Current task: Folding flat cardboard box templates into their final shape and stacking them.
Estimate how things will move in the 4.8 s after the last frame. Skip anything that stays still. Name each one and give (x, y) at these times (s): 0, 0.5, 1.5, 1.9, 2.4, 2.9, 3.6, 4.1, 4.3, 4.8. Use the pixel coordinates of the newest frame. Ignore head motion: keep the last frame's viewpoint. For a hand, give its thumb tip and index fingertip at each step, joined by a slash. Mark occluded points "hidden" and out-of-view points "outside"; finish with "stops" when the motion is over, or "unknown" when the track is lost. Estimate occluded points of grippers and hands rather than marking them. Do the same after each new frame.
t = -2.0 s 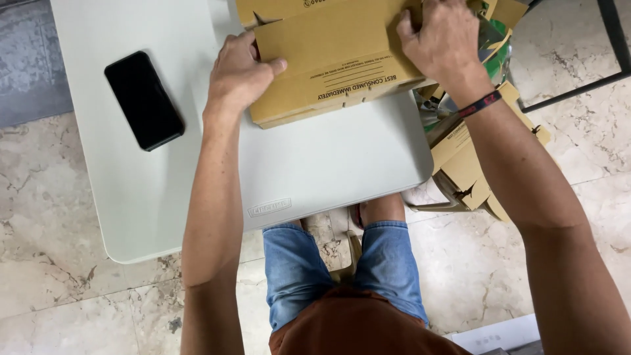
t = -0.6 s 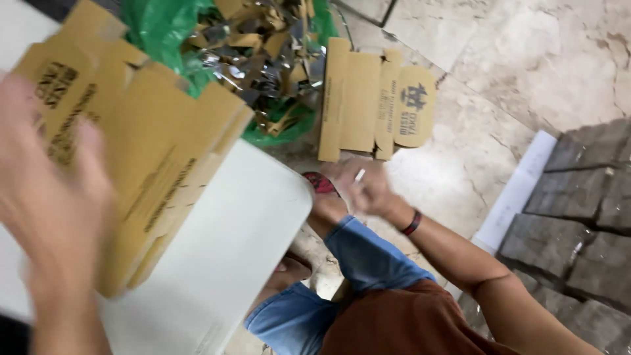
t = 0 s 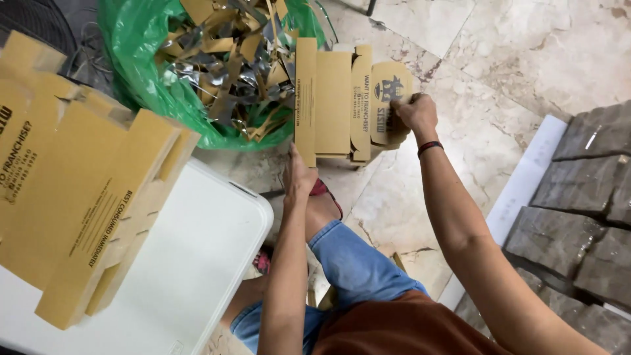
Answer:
stack of flat brown cardboard box templates: (350, 103) (349, 100) (356, 93) (358, 99) outside outside (107, 312) (122, 281) (129, 278) (107, 314)
left hand: (314, 170)/(291, 144) (321, 157)/(293, 137) (319, 170)/(278, 151) (300, 311)/(255, 300) outside outside outside (134, 332)/(90, 345) (136, 329)/(96, 340) outside
right hand: (390, 104)/(403, 106) (391, 101)/(404, 104) (385, 89)/(385, 70) (467, 125)/(442, 102) outside outside outside outside outside outside

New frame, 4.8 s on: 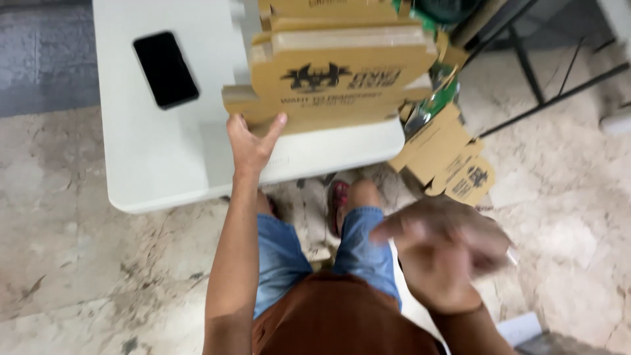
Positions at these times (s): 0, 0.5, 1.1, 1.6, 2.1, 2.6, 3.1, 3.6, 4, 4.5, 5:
stack of flat brown cardboard box templates: (333, 91) (332, 85) (334, 83) (330, 88) (326, 118) (329, 195) (303, 265) (291, 257) (299, 266) (306, 287) (298, 287)
left hand: (283, 115)/(268, 105) (284, 121)/(267, 109) (290, 113)/(277, 115) (288, 111)/(275, 102) (283, 124)/(268, 105) (282, 194)/(278, 180) (280, 250)/(272, 241) (247, 237)/(253, 226) (248, 257)/(244, 241) (298, 216)/(288, 245) (276, 221)/(270, 247)
right hand: (428, 218)/(396, 231) (413, 132)/(435, 105) (495, 71)/(466, 112) (299, 75)/(346, 39) (321, 127)/(373, 103) (393, 180)/(421, 207) (363, 223)/(373, 203) (309, 206)/(325, 222) (309, 244)/(348, 240) (303, 267)/(339, 260) (292, 269)/(322, 260)

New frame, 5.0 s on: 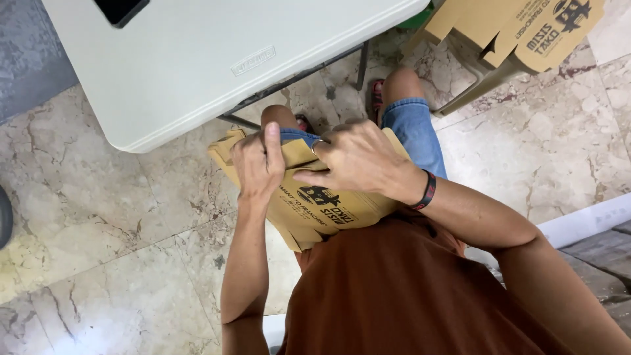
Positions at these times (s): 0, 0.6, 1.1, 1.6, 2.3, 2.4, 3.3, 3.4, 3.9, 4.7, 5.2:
stack of flat brown cardboard box templates: (311, 197) (322, 200) (321, 204) (322, 208) (322, 200) (323, 199) (316, 199) (317, 193) (332, 181) (322, 180) (323, 181)
left hand: (269, 129)/(274, 160) (243, 155)/(257, 188) (234, 165)/(257, 194) (233, 169)/(258, 197) (239, 155)/(251, 185) (238, 157)/(252, 185) (238, 155)/(249, 192) (229, 139)/(247, 176) (233, 126)/(247, 167) (212, 147)/(238, 183) (216, 147)/(242, 180)
right hand: (297, 179)/(333, 164) (389, 203)/(372, 179) (385, 206)/(369, 195) (387, 208)/(367, 196) (379, 200)/(355, 169) (376, 197)/(356, 171) (359, 167)/(343, 125) (360, 156)/(344, 128) (374, 162)/(362, 144) (349, 183)/(337, 161) (358, 181)/(344, 158)

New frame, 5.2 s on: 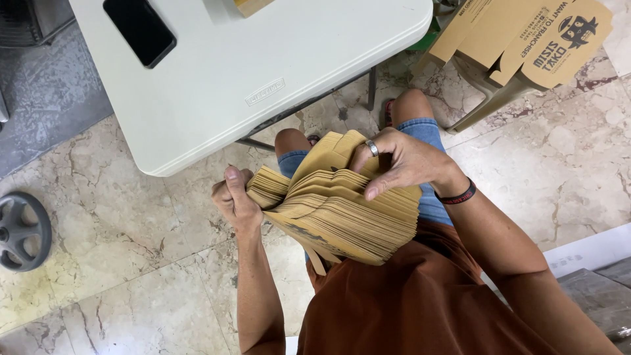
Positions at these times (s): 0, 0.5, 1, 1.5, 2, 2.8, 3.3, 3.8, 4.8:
left hand: (232, 172)/(255, 201) (236, 170)/(259, 199) (235, 177)/(242, 207) stops
right hand: (361, 202)/(348, 181) (362, 174)/(338, 171) (357, 223)/(326, 175) (363, 219)/(329, 175) (362, 179)/(324, 176) (359, 230)/(325, 185) (358, 222)/(326, 183) (351, 207)/(319, 182) (353, 232)/(320, 183)

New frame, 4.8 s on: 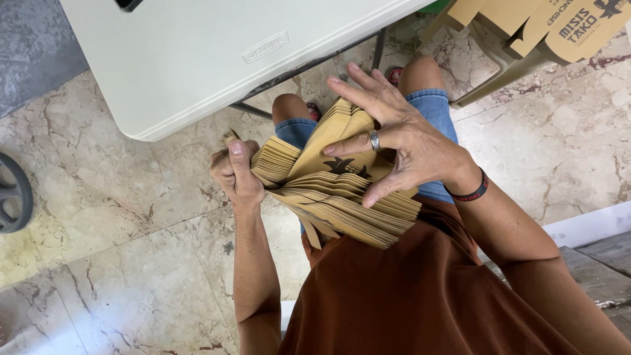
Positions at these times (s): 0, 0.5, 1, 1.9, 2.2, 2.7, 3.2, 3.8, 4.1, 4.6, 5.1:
right hand: (361, 209)/(328, 154) (354, 143)/(320, 150) (346, 219)/(320, 163) (357, 208)/(323, 161) (335, 148)/(314, 150) (344, 221)/(316, 157) (353, 216)/(320, 162) (356, 215)/(322, 164) (352, 203)/(321, 161) (346, 193)/(323, 162) (350, 200)/(325, 162)

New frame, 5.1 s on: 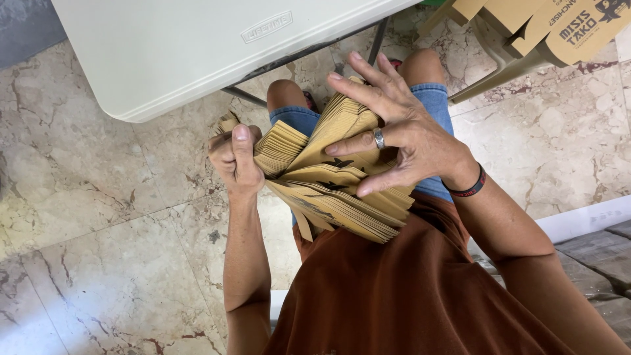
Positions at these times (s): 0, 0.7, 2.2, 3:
stack of flat brown cardboard box templates: (327, 172) (328, 174) (329, 169) (343, 149)
left hand: (241, 132)/(245, 169) (245, 129)/(243, 163) (250, 115)/(248, 154) (310, 108)/(296, 75)
right hand: (354, 193)/(329, 152) (339, 227)/(315, 152) (329, 152)/(316, 145) (363, 193)/(341, 173)

